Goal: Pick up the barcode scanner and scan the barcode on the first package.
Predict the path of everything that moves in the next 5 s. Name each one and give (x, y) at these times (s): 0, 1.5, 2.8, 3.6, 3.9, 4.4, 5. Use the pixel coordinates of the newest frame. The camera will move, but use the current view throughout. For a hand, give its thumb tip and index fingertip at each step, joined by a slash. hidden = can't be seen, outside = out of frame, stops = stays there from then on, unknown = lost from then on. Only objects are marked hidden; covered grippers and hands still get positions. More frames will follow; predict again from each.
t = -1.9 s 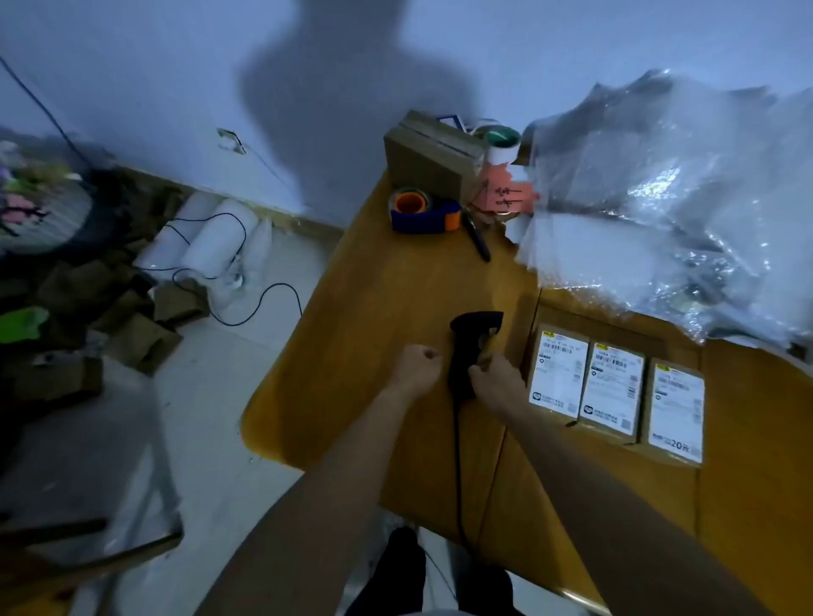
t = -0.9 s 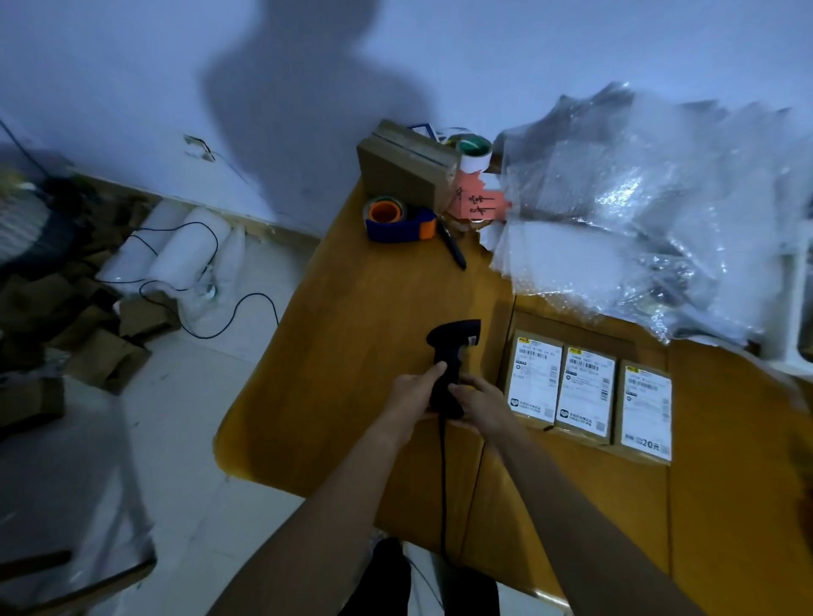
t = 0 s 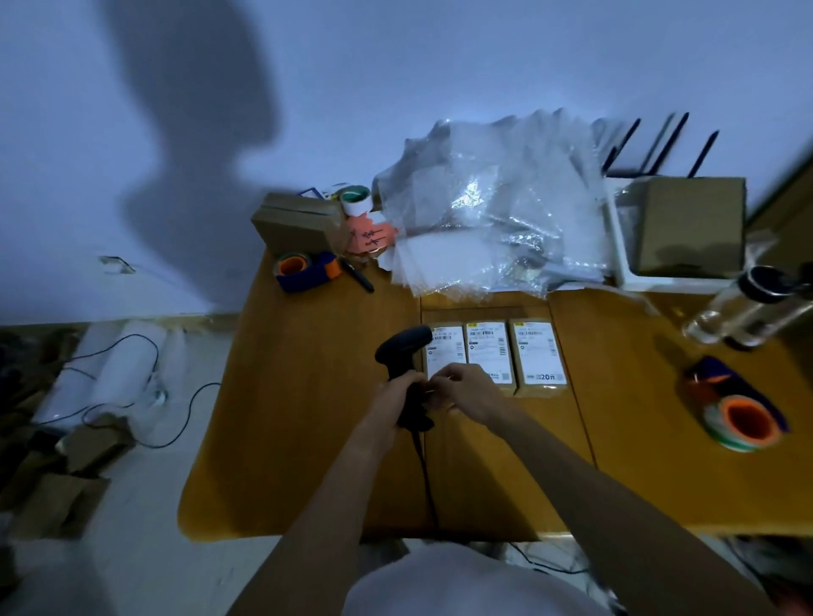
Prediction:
black barcode scanner: (401, 365) (389, 372) (372, 391) (398, 378) (403, 381) (406, 379) (399, 391)
small cardboard package with white label: (445, 351) (445, 351) (433, 374) (477, 354) (484, 365) (481, 374) (487, 363)
left hand: (427, 376)/(430, 386) (413, 381)/(411, 384) (400, 397)/(395, 399) (428, 390)/(426, 392) (433, 392)/(430, 396) (437, 392)/(433, 391) (433, 403)/(425, 413)
right hand: (434, 379)/(432, 384) (455, 379)/(455, 385) (425, 402)/(434, 395) (463, 387)/(480, 366) (467, 394)/(488, 373) (468, 407)/(489, 380) (473, 391)/(495, 367)

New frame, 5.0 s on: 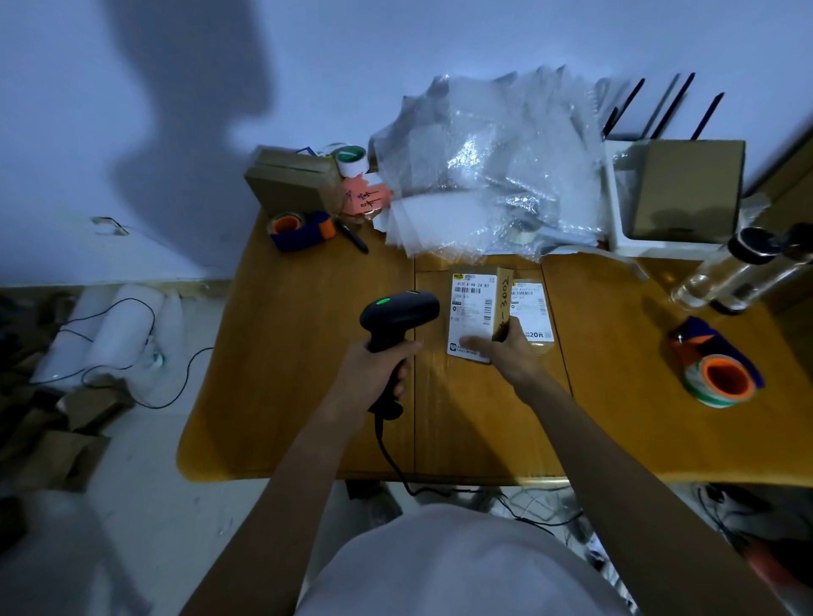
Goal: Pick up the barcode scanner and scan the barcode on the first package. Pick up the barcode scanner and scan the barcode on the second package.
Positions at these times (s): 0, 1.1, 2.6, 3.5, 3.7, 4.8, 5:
black barcode scanner: (389, 335) (373, 327) (335, 334) (354, 333) (361, 335) (365, 337) (367, 336)
small cardboard package with white label: (476, 315) (465, 302) (420, 301) (426, 296) stops
left hand: (421, 347)/(413, 356) (406, 334)/(396, 349) (368, 337)/(359, 352) (385, 338)/(377, 352) (392, 340)/(382, 354) (398, 343)/(388, 357) (399, 342)/(391, 356)
right hand: (462, 342)/(484, 321) (452, 332)/(476, 318) (430, 334)/(428, 342) (447, 345)/(451, 362) (467, 327)/(484, 316) (454, 336)/(501, 314) (454, 335)/(503, 316)

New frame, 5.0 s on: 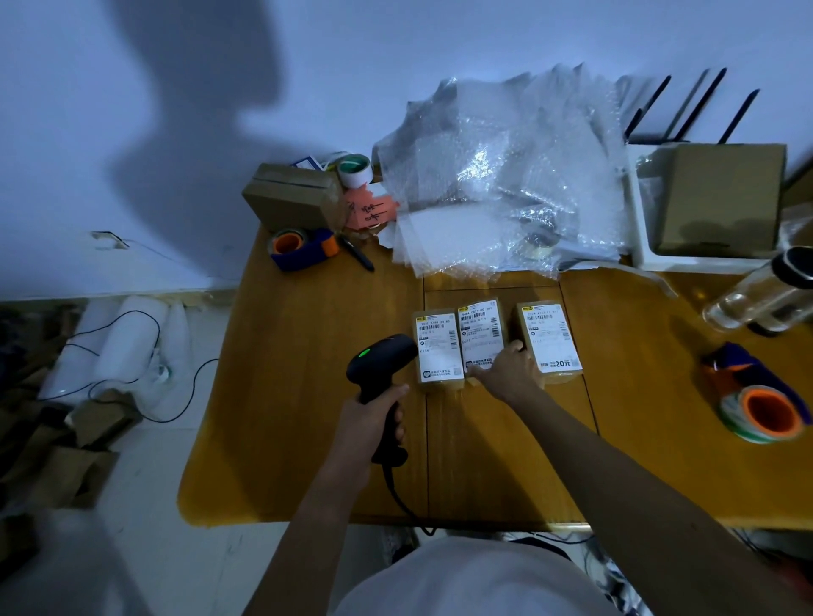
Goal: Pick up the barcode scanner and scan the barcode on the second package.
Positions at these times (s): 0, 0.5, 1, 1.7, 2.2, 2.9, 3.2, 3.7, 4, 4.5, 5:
black barcode scanner: (376, 382) (383, 384) (412, 392) (428, 399) (427, 395) (427, 393) (424, 391) (417, 387) (408, 387) (399, 394) (397, 399)
small cardboard package with white label: (483, 335) (487, 343) (507, 361) (514, 360) (513, 361) (513, 358) (514, 356) (498, 342) (488, 341) (483, 339) (480, 342)
left hand: (411, 388)/(403, 404) (416, 390)/(409, 402) (446, 399)/(438, 406) (465, 409)/(457, 414) (463, 406)/(456, 413) (462, 403)/(452, 412) (458, 400)/(450, 410) (451, 398)/(442, 410) (442, 394)/(433, 407) (433, 400)/(424, 415) (432, 405)/(424, 424)
right hand: (468, 366)/(521, 342) (475, 378)/(521, 361) (495, 404)/(525, 369) (499, 405)/(522, 362) (499, 406)/(522, 363) (499, 401)/(520, 362) (500, 400)/(522, 366) (496, 376)/(511, 365) (492, 366)/(498, 372) (489, 364)/(490, 371) (488, 366)/(500, 373)

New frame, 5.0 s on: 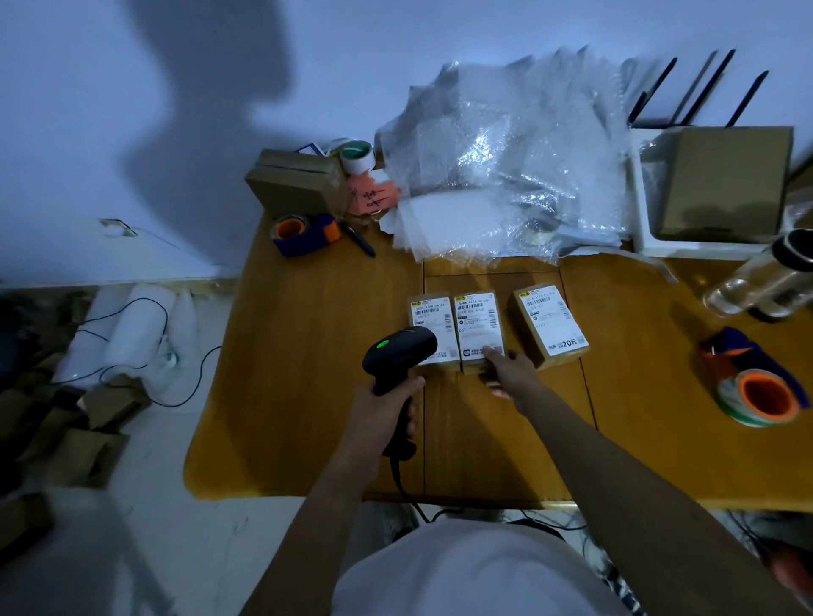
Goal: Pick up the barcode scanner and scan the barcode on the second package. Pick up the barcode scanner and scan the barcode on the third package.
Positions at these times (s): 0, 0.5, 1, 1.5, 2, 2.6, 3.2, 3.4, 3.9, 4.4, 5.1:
black barcode scanner: (391, 375) (397, 374) (415, 369) (419, 369) (414, 370) (403, 365) (390, 351) (393, 357) (392, 360) (394, 359) (404, 358)
small cardboard package with white label: (550, 323) (550, 323) (547, 318) (547, 321) (543, 331) (541, 348) (505, 332) (502, 330) (501, 332) (510, 325) (532, 322)
left hand: (426, 381)/(417, 399) (431, 382)/(420, 396) (449, 378)/(438, 391) (450, 379)/(442, 392) (447, 381)/(437, 392) (438, 372)/(426, 386) (425, 360)/(417, 368) (428, 366)/(419, 378) (427, 369)/(415, 387) (430, 369)/(419, 383) (439, 368)/(429, 377)
right hand: (485, 348)/(497, 356) (479, 351)/(501, 356) (535, 326)/(543, 326) (537, 343)/(576, 330) (520, 355)/(565, 343) (526, 364)/(547, 360) (496, 357)/(514, 335) (492, 353)/(514, 331) (490, 355)/(512, 331) (497, 346)/(519, 327) (517, 346)/(544, 338)

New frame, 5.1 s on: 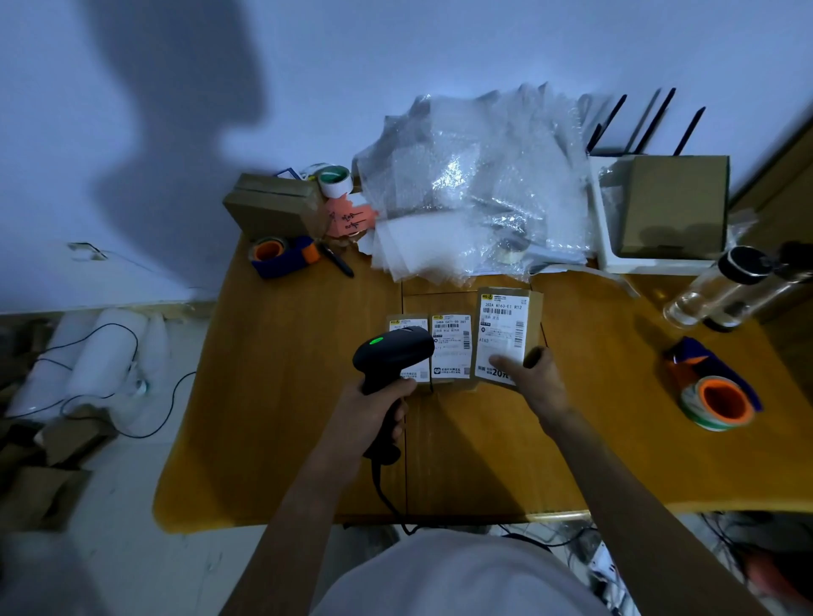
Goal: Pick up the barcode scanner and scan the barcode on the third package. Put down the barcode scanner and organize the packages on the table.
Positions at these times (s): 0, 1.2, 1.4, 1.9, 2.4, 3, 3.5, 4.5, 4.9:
black barcode scanner: (382, 375) (383, 383) (379, 382) (375, 380) (350, 372) (323, 341) (335, 345) (331, 353) (334, 351)
small cardboard package with white label: (506, 337) (515, 346) (519, 349) (503, 345) stops
left hand: (417, 383)/(408, 393) (419, 392)/(411, 406) (415, 391)/(406, 404) (410, 388)/(401, 404) (384, 378)/(383, 385) (347, 334)/(352, 342) (341, 360)/(341, 361) (323, 373)/(328, 361) (324, 367)/(314, 355)
right hand: (493, 361)/(518, 352) (517, 361)/(534, 367) (521, 363)/(531, 369) (506, 362)/(520, 357) (507, 342)/(514, 339) (356, 384)/(352, 392) (345, 379)/(344, 383) (332, 398)/(335, 385) (334, 391)/(344, 375)

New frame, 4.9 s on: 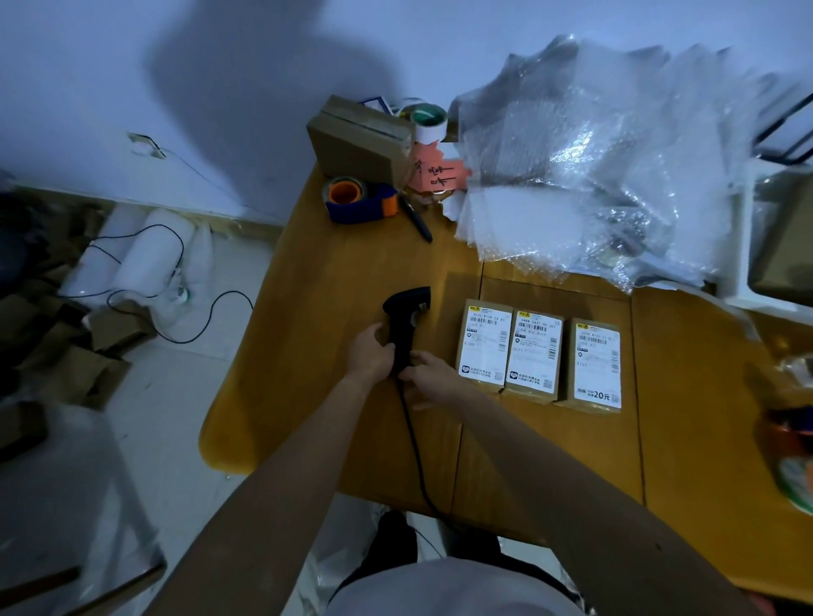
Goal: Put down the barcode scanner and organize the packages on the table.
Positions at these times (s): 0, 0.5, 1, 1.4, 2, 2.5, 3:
small cardboard package with white label: (485, 344) (485, 344) (485, 344) (490, 345) (517, 345) stops
small cardboard package with white label: (535, 353) (535, 353) (535, 353) (535, 353) (567, 354) stops
small cardboard package with white label: (594, 365) (594, 365) (594, 365) (589, 364) (615, 361) stops
left hand: (389, 340)/(379, 323) (417, 320)/(415, 317) (466, 351)/(454, 339) (473, 355)/(455, 337) (497, 363)/(482, 341) (497, 365)/(482, 342) (506, 368)/(489, 344)
right hand: (400, 373)/(409, 353) (467, 341)/(464, 323) (588, 380)/(599, 351) (592, 383)/(604, 384) (621, 383)/(638, 382) stops

